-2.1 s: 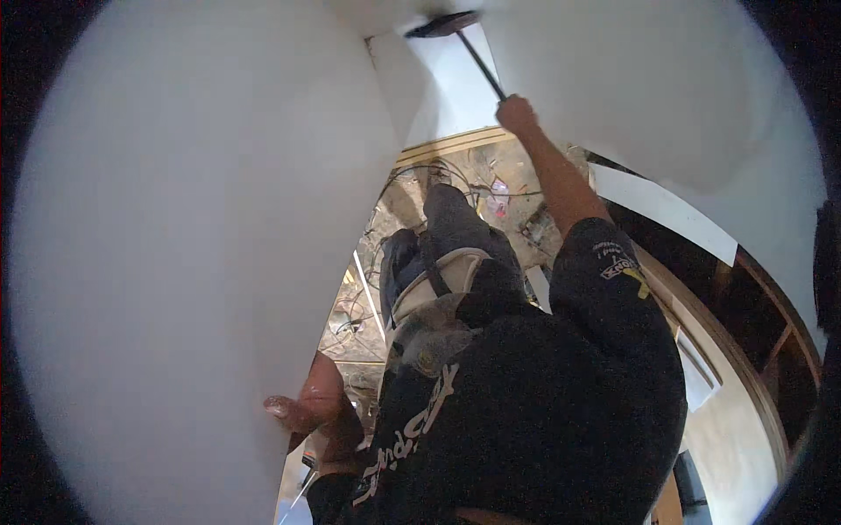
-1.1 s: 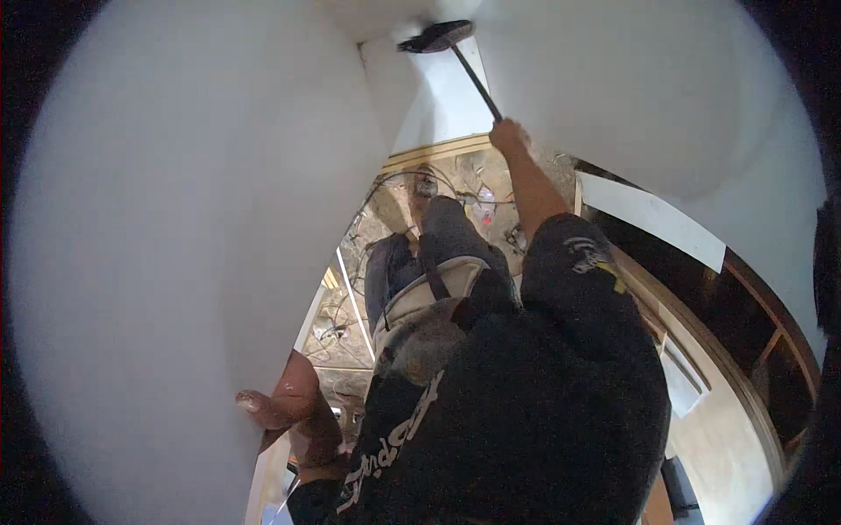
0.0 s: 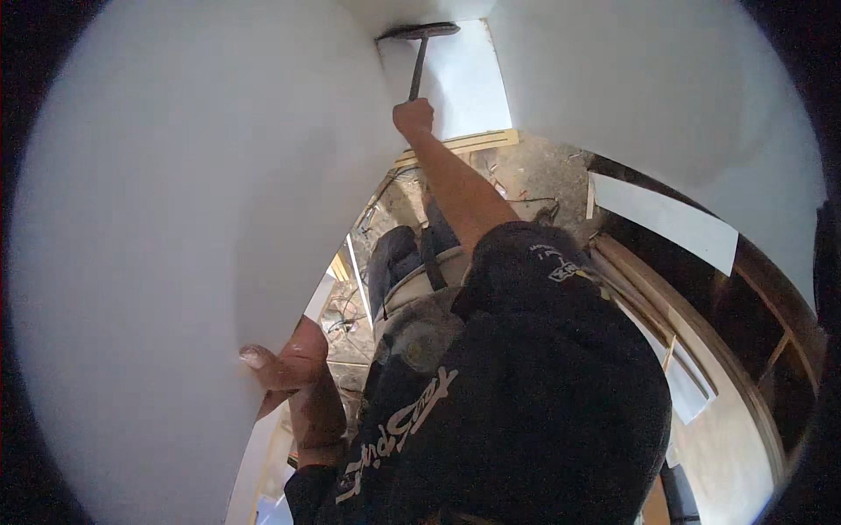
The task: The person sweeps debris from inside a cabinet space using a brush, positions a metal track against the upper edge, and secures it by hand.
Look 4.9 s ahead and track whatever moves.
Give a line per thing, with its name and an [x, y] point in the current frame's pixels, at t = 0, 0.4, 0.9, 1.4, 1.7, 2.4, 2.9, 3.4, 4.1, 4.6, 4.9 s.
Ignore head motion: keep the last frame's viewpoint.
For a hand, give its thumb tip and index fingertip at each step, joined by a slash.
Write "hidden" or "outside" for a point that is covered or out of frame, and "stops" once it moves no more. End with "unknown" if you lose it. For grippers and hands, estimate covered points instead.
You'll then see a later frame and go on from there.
long-handled brush with black bristles: [422, 52] [449, 140] [467, 93] [482, 79] [505, 197] [430, 65] [502, 187] [473, 43] [410, 69] [459, 154] [477, 43]
left hand: [255, 299]/[242, 344] [263, 290]/[236, 330] [261, 310]/[210, 299] [242, 327]/[208, 300] [228, 320]/[199, 287] [283, 274]/[246, 295] [258, 267]/[246, 311] [260, 279]/[257, 323] [271, 290]/[269, 314] [279, 261]/[267, 302] [280, 270]/[269, 328]
right hand: [408, 108]/[411, 114] [499, 207]/[505, 206] [507, 155]/[516, 165] [512, 154]/[516, 151] [512, 276]/[515, 276] [431, 132]/[438, 118] [543, 261]/[543, 254] [476, 94]/[483, 91] [415, 126]/[421, 121] [521, 152]/[520, 143] [518, 71]/[521, 71]

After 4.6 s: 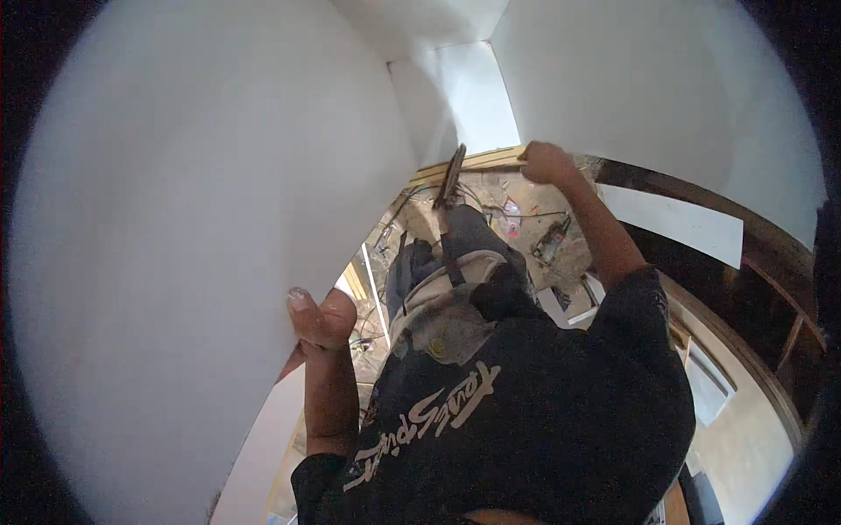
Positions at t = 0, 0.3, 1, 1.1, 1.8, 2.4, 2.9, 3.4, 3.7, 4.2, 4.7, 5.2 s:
long-handled brush with black bristles: [470, 171] [482, 65] [520, 227] [518, 251] [409, 328] [407, 374] [400, 391] [344, 330] [286, 321] [319, 242] [286, 221] [320, 295]
left hand: [304, 258]/[292, 290] [305, 264]/[292, 311] [330, 228]/[262, 229] [366, 251]/[334, 233] [423, 370]/[419, 366] [425, 360]/[411, 357] [419, 358]/[416, 354] [415, 349]/[406, 347] [455, 373]/[454, 371] [456, 343]/[460, 338] [426, 351]/[426, 346] [413, 331]/[414, 326]
right hand: [528, 165]/[527, 157] [521, 89]/[525, 88] [548, 267]/[554, 260] [552, 275]/[562, 266] [437, 348]/[437, 343] [405, 391]/[394, 389] [421, 373]/[417, 364] [385, 320]/[386, 308] [303, 301]/[297, 297] [339, 229]/[341, 218] [337, 222]/[340, 214] [294, 260]/[296, 249]

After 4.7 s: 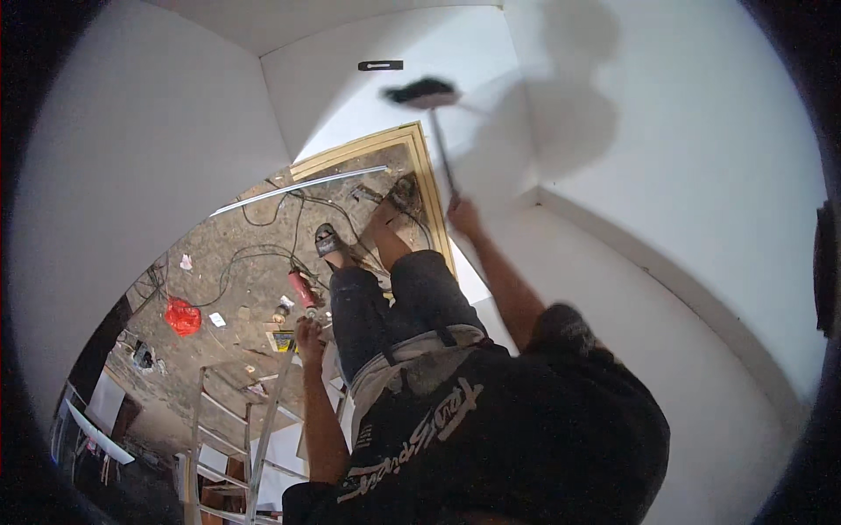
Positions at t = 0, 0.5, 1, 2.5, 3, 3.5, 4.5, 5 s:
long-handled brush with black bristles: [436, 129] [389, 223] [501, 24] [403, 303] [392, 310] [374, 298] [397, 297] [397, 297]
left hand: [312, 330]/[311, 323] [321, 302]/[319, 296] [319, 361]/[317, 357] [226, 296]/[229, 289] [220, 334]/[220, 329] [212, 323]/[212, 313] [267, 309]/[264, 295] [326, 344]/[321, 338]
right hand: [445, 213]/[448, 210] [466, 225]/[466, 213] [532, 69]/[539, 75] [382, 365]/[378, 369] [355, 355]/[353, 355] [334, 314]/[336, 312] [373, 344]/[374, 345] [374, 300]/[381, 300]

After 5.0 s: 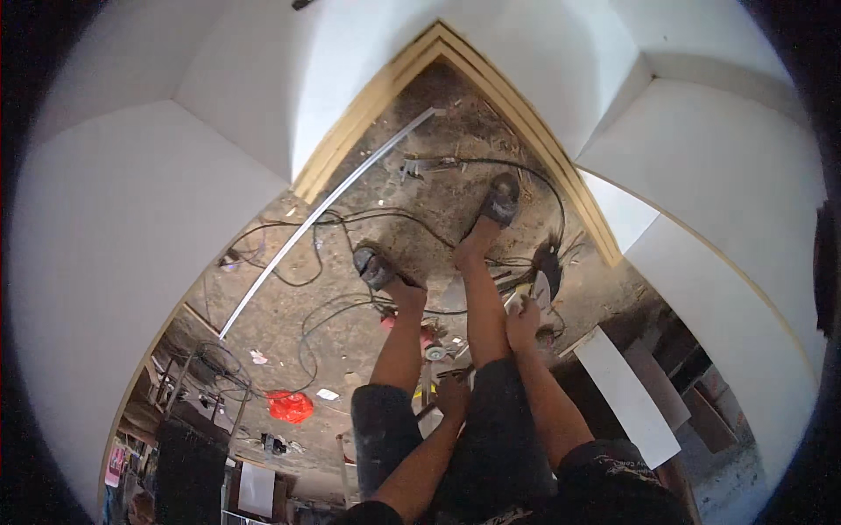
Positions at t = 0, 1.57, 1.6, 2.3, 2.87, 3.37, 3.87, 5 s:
long silver metal track: [315, 214] [372, 221] [384, 217] [486, 239] [481, 225] [475, 231] [432, 235] [429, 91]
left hand: [461, 386]/[450, 379] [310, 248]/[306, 240] [318, 247]/[315, 239] [392, 248]/[391, 241] [396, 223]/[401, 209] [407, 234]/[410, 219] [440, 223]/[444, 216] [419, 80]/[426, 67]
right hand: [508, 303]/[517, 296] [425, 180]/[411, 170] [438, 183]/[424, 172] [581, 231]/[584, 235] [581, 228]/[583, 233] [586, 231]/[587, 232] [600, 229]/[602, 225] [558, 200]/[563, 200]

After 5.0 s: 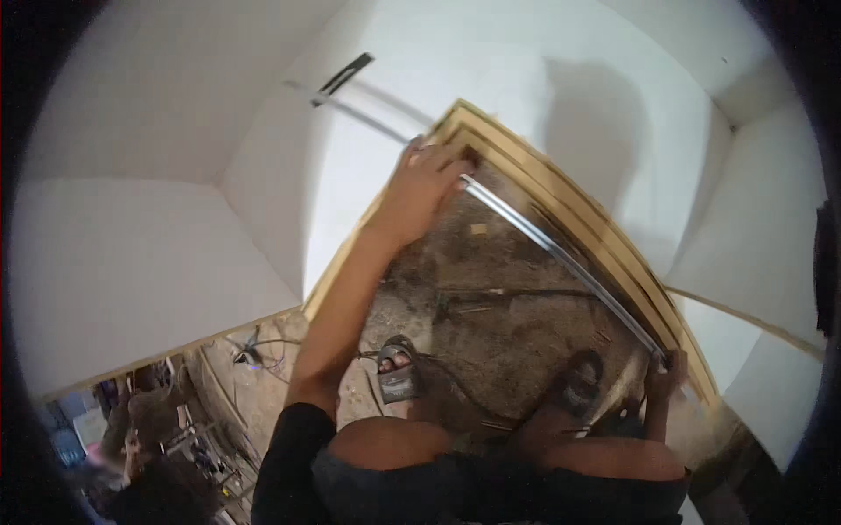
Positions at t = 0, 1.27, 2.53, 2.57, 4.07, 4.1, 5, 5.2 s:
long silver metal track: [503, 210] [529, 136] [444, 358] [443, 360] [407, 330] [409, 316] [372, 248] [371, 257]
left hand: [462, 187]/[471, 167] [439, 223]/[403, 176] [486, 396]/[494, 380] [487, 400]/[496, 385] [314, 379]/[300, 370] [313, 374]/[302, 364] [291, 349]/[289, 345] [293, 341]/[295, 344]
right hand: [660, 352]/[666, 351] [622, 331]/[632, 323] [643, 392]/[655, 385] [643, 392]/[655, 386] [469, 314]/[463, 290] [459, 298]/[452, 275] [385, 206]/[393, 196] [387, 209]/[393, 199]

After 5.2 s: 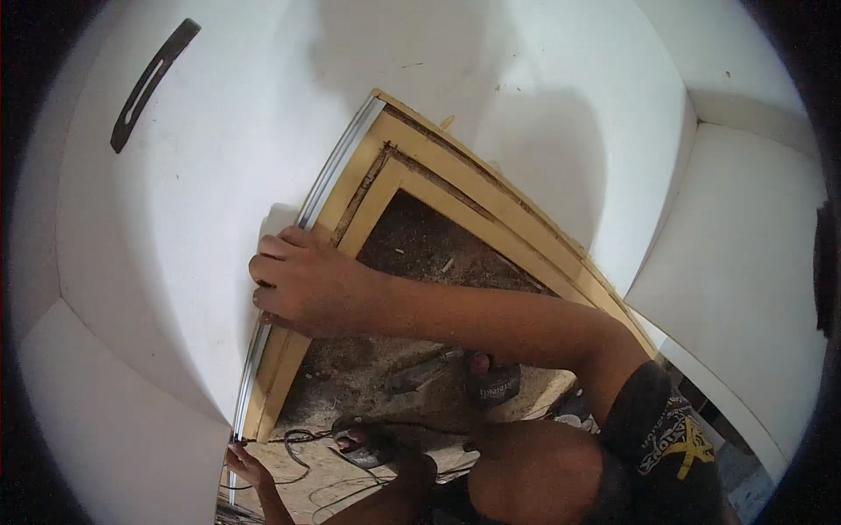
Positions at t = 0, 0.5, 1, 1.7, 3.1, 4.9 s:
long silver metal track: [261, 335] [265, 347] [268, 347] [281, 345] [260, 340] [246, 401]
left hand: [230, 444]/[230, 438] [232, 447]/[236, 440] [233, 441]/[237, 435] [236, 433]/[241, 431] [233, 437]/[237, 438] [239, 416]/[226, 406]
right hand: [274, 321]/[274, 300] [283, 318]/[275, 305] [275, 318]/[273, 304] [390, 119]/[411, 66] [363, 109]/[396, 63] unknown

